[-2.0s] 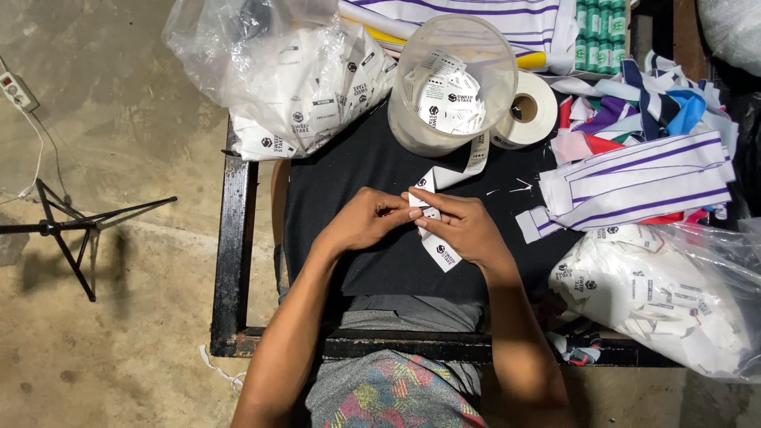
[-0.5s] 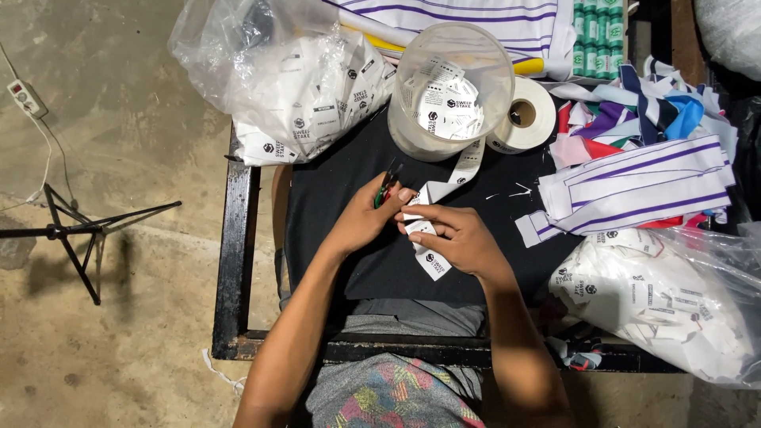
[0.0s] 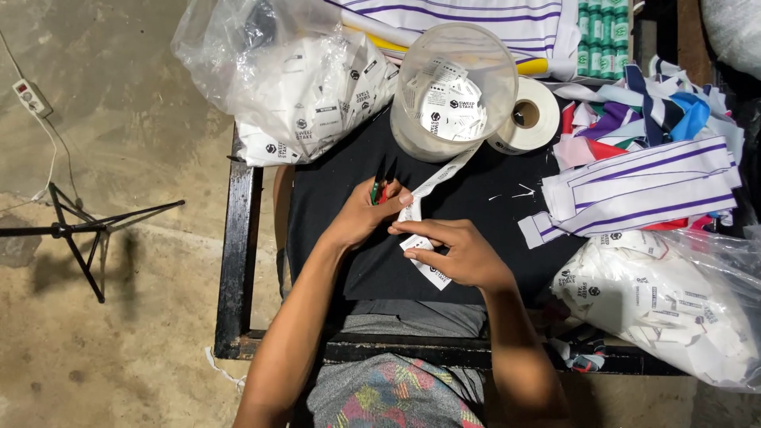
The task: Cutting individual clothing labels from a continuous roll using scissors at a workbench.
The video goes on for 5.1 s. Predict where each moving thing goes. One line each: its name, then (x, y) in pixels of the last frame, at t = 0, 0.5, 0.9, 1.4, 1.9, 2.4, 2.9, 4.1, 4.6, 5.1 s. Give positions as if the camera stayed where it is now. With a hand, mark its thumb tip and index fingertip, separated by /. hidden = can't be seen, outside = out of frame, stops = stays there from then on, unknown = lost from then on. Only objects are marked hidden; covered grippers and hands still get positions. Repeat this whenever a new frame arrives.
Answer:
red and green thread snips: (382, 184) (389, 190) (391, 194) (396, 196) (399, 200) (399, 201) (401, 202) (407, 236) (395, 206) (403, 214)
white printed label piece: (427, 262) (506, 220) (452, 53) (438, 103) hidden hidden hidden hidden hidden hidden
left hand: (410, 197)/(391, 197) (416, 207)/(396, 205) (416, 212)/(387, 210) (419, 214)/(392, 214) (422, 218)/(394, 217) (415, 221)/(403, 220) (416, 223)/(405, 222) (405, 266)/(409, 261) (418, 228)/(397, 225) (432, 231)/(410, 232)
right hand: (405, 252)/(391, 224) (483, 167)/(505, 134) (446, 15)/outside (431, 74)/(421, 71) (497, 72)/(491, 59) (517, 85)/(505, 78) (510, 148)/(517, 130) (514, 146)/(560, 120) (501, 176)/(497, 193) (453, 202)/(446, 196)

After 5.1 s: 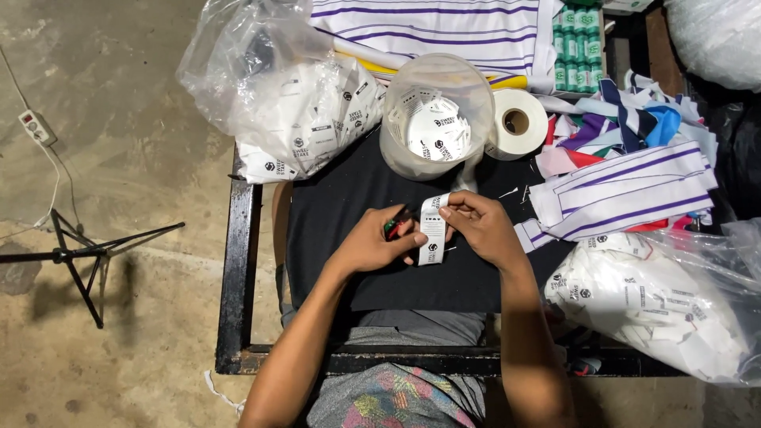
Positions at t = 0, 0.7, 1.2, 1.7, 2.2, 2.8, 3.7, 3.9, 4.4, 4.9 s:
red and green thread snips: (395, 225) (394, 212) (408, 218) (413, 226) (407, 230) (406, 230) (401, 231) stops
left hand: (423, 239)/(402, 241) (424, 218)/(398, 229) (415, 210)/(411, 238) (423, 229)/(424, 236) (423, 236)/(424, 237) stops
right hand: (442, 211)/(435, 206) (434, 230)/(434, 223) (442, 221)/(436, 208) (439, 229)/(437, 206) (434, 234)/(425, 212) (433, 238)/(426, 212) stops

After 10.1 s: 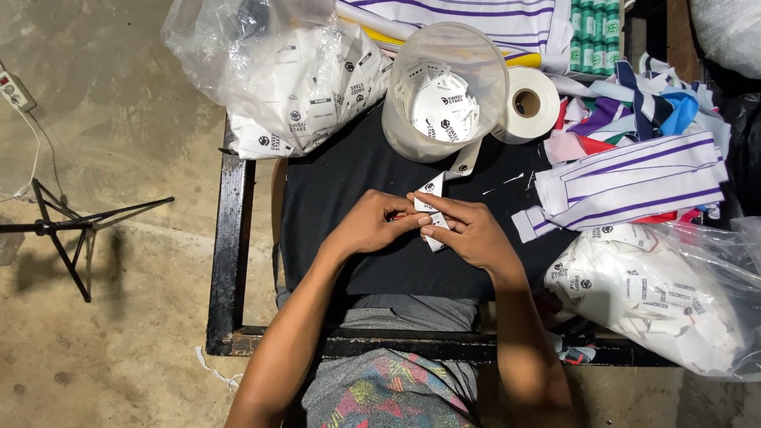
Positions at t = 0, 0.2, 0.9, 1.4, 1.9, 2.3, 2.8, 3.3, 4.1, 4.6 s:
red and green thread snips: (398, 215) (398, 215) (387, 180) (384, 182) (402, 191) (403, 193) (403, 195) (404, 195) (395, 235) (370, 186)
white printed label piece: hidden hidden (430, 232) (414, 250) (459, 133) (434, 111) hidden hidden hidden hidden
left hand: (429, 223)/(419, 230) (428, 221)/(421, 229) (406, 182)/(395, 197) (412, 197)/(395, 195) (419, 206)/(394, 208) (420, 206)/(394, 210) (417, 209)/(402, 210) (417, 209)/(403, 212) (397, 263)/(392, 257) (403, 190)/(380, 200)
right hand: (425, 232)/(415, 195) (424, 233)/(415, 193) (418, 226)/(417, 198) (401, 247)/(392, 224) (459, 91)/(466, 70) (413, 78)/(403, 77) (421, 104)/(405, 93) (504, 147)/(516, 123) (502, 140)/(560, 104) (449, 189)/(461, 152)

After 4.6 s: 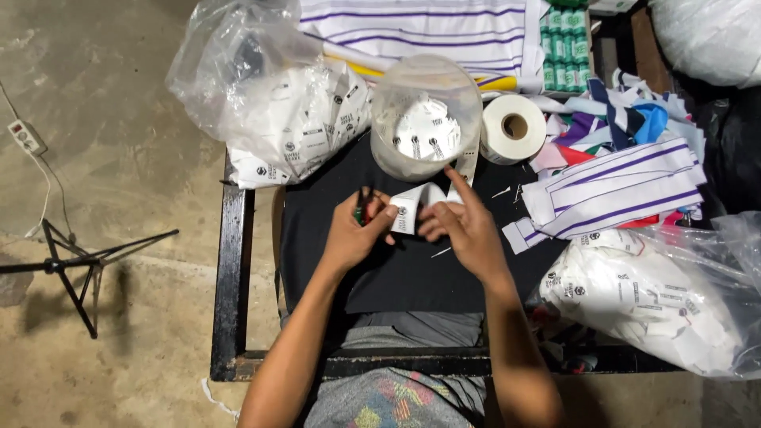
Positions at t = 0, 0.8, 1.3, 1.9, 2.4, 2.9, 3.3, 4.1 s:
red and green thread snips: (363, 207) (384, 213) (388, 214) (401, 225) (405, 225) stops
left hand: (395, 209)/(373, 219) (410, 222)/(395, 229) (412, 232)/(394, 234) (404, 219)/(398, 246) (404, 227)/(410, 232) (405, 231)/(413, 232) stops
right hand: (437, 206)/(447, 170) (414, 245)/(409, 213) (421, 225)/(412, 208) (426, 225)/(421, 207) (424, 229)/(417, 209) (421, 233)/(413, 212) stops

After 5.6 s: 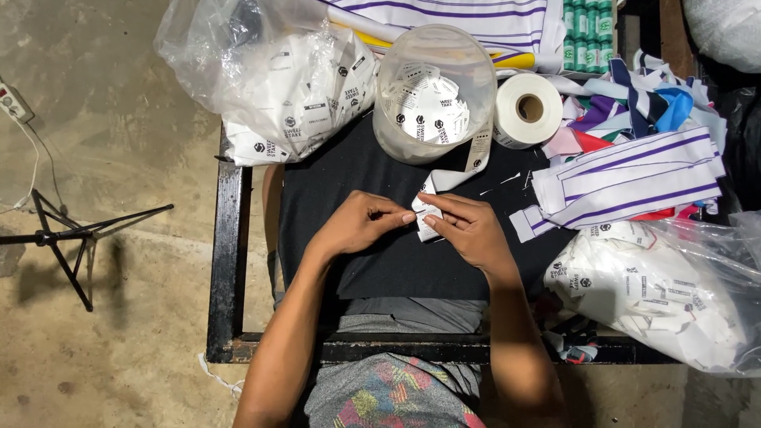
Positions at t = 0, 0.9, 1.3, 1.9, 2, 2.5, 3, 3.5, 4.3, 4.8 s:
red and green thread snips: (411, 213) (414, 213) (413, 213) (386, 215) (386, 214) (385, 214) (384, 214) (386, 214) (413, 205) (384, 182)
left hand: (413, 216)/(418, 220) (412, 219)/(415, 224) (414, 219)/(415, 225) (414, 217)/(408, 228) (414, 218)/(409, 228) (413, 217)/(411, 227) (413, 215)/(411, 226) (414, 215)/(403, 231) (410, 207)/(409, 226) (403, 183)/(406, 195)

